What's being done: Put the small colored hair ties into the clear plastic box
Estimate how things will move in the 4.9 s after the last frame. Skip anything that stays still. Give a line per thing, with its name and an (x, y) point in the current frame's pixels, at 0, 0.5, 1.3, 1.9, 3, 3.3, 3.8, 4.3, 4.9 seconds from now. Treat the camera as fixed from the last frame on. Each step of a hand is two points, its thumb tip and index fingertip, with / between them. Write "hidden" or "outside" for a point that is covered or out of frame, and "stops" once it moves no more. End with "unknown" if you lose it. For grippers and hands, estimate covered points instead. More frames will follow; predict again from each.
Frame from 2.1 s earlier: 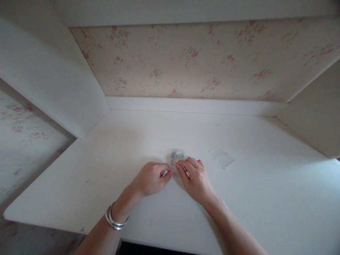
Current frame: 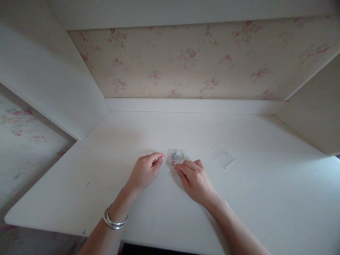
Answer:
small pink hair tie: (172, 173) (174, 173) (175, 165) hidden hidden (174, 167) stops
small yellow hair tie: (185, 174) (185, 174) (185, 174) (185, 174) (185, 174) (185, 174) (185, 174) (186, 176) (187, 167)
left hand: (163, 158)/(165, 158) (171, 177)/(175, 177) (172, 165)/(174, 167) (175, 170)/(178, 169) (177, 173)/(178, 170) (186, 181)/(188, 179) (185, 176)/(188, 176) (181, 169)/(184, 166) (184, 181)/(188, 179)
right hand: (180, 169)/(175, 171) (187, 160)/(183, 159) (191, 171)/(188, 174) (191, 173)/(186, 179) (197, 159)/(192, 159) (198, 161)/(194, 163) (198, 165)/(194, 169) (190, 177)/(188, 183) (192, 168)/(187, 171)

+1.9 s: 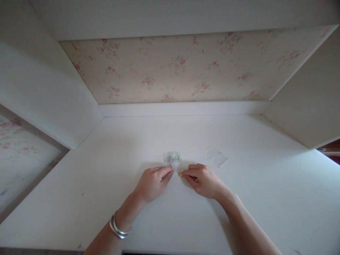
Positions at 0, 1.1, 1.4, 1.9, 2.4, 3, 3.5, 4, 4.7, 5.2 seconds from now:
small yellow hair tie: hidden (184, 179) (184, 179) (184, 179) (184, 179) (184, 179) (184, 179) (184, 179) (181, 168) (180, 169)
left hand: (172, 173)/(175, 173) (174, 176)/(175, 173) (183, 183)/(186, 182) (182, 178)/(185, 179) (178, 172)/(181, 168) (181, 184)/(185, 181) (182, 183)/(184, 181) (180, 185)/(183, 185) (177, 170)/(179, 168) (172, 167)/(174, 164)
right hand: (187, 176)/(183, 181) (193, 161)/(188, 162) (194, 163)/(190, 165) (194, 167)/(190, 171) (187, 180)/(185, 185) (188, 170)/(184, 174) (191, 163)/(185, 165) (192, 163)/(187, 165) (187, 183)/(185, 188) (187, 180)/(187, 186)

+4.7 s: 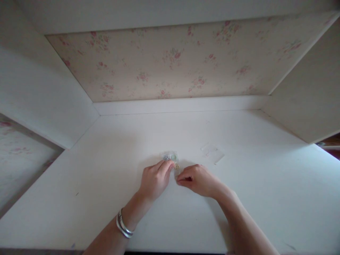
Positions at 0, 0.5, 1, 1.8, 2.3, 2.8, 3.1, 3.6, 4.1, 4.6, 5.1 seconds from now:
clear plastic lid: (213, 153) (213, 153) (213, 153) (202, 150) (182, 151) (170, 162) stops
left hand: (171, 168)/(174, 166) (167, 165)/(169, 161) (158, 160)/(159, 162) (161, 163)/(164, 164) (164, 163)/(166, 163) (164, 160)/(166, 169) (162, 159)/(163, 169) (158, 156)/(159, 166) (161, 156)/(161, 167) (160, 158)/(163, 162) (169, 180)/(162, 151)
right hand: (182, 181)/(180, 186) (182, 177)/(181, 184) (195, 151)/(192, 152) (212, 141)/(201, 142) (194, 149)/(190, 147) (182, 157)/(179, 152) (179, 160)/(178, 155) (172, 173)/(174, 153) (171, 173)/(172, 159) (174, 171)/(174, 156) (181, 158)/(180, 153)

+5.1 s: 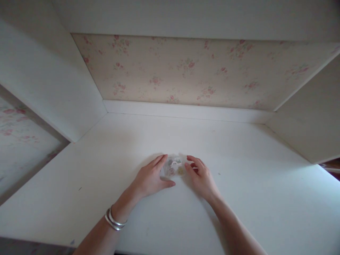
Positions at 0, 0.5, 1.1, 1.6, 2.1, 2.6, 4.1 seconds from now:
left hand: (173, 184)/(168, 155) (174, 177)/(170, 156) (173, 178)/(167, 156) stops
right hand: (187, 163)/(186, 158) (185, 166)/(181, 161) (183, 168)/(179, 162) (182, 169)/(179, 161) stops

